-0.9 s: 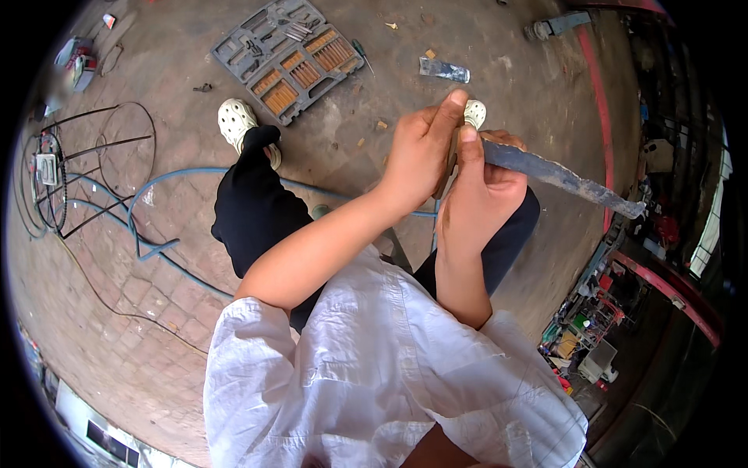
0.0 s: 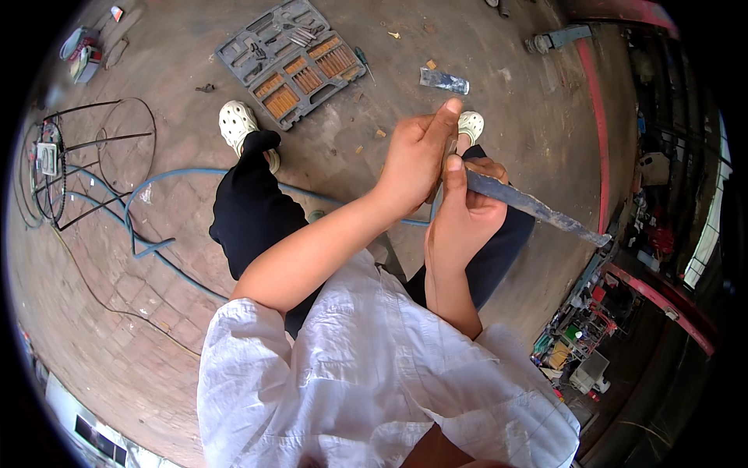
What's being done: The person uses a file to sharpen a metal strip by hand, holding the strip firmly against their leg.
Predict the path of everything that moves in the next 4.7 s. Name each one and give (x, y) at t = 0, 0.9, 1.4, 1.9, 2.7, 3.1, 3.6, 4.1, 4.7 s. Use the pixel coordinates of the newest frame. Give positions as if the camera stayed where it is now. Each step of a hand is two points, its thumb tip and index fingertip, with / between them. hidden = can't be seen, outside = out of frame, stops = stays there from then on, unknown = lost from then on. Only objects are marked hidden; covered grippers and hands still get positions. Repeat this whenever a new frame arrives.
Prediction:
long blue-grey strip with a ragged edge: (532, 207) (547, 176) (530, 178) (526, 190) (494, 171) (482, 171) (478, 167) (496, 187) (507, 203)
flat grey-brown metal piece: (442, 181) (443, 164) (441, 162) (448, 151) (455, 150) (447, 148) (438, 142) (430, 144) (431, 142)
left hand: (454, 101)/(445, 151) (452, 103)/(444, 150) (449, 91)/(442, 149) (443, 84)/(450, 144) (457, 82)/(455, 136) (448, 81)/(452, 137) (437, 76)/(440, 130) (429, 77)/(431, 132) (426, 72)/(434, 126)
right hand: (454, 154)/(466, 166) (458, 143)/(469, 154) (499, 155)/(496, 166) (486, 180)/(490, 188) (443, 190)/(449, 182) (467, 190)/(450, 179) (476, 180)/(456, 170) (451, 182)/(456, 176) (435, 175)/(447, 170)

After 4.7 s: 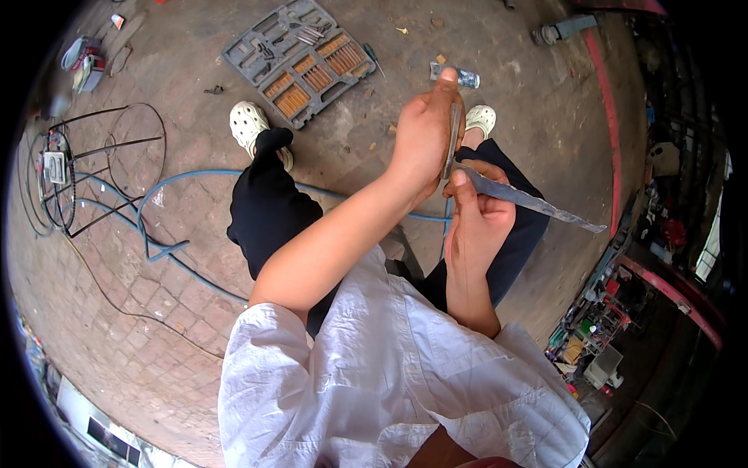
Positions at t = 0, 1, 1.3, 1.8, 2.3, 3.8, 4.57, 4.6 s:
long blue-grey strip with a ragged edge: (528, 201) (524, 189) (527, 190) (506, 201) (520, 175) (522, 183) (544, 175) (545, 174)

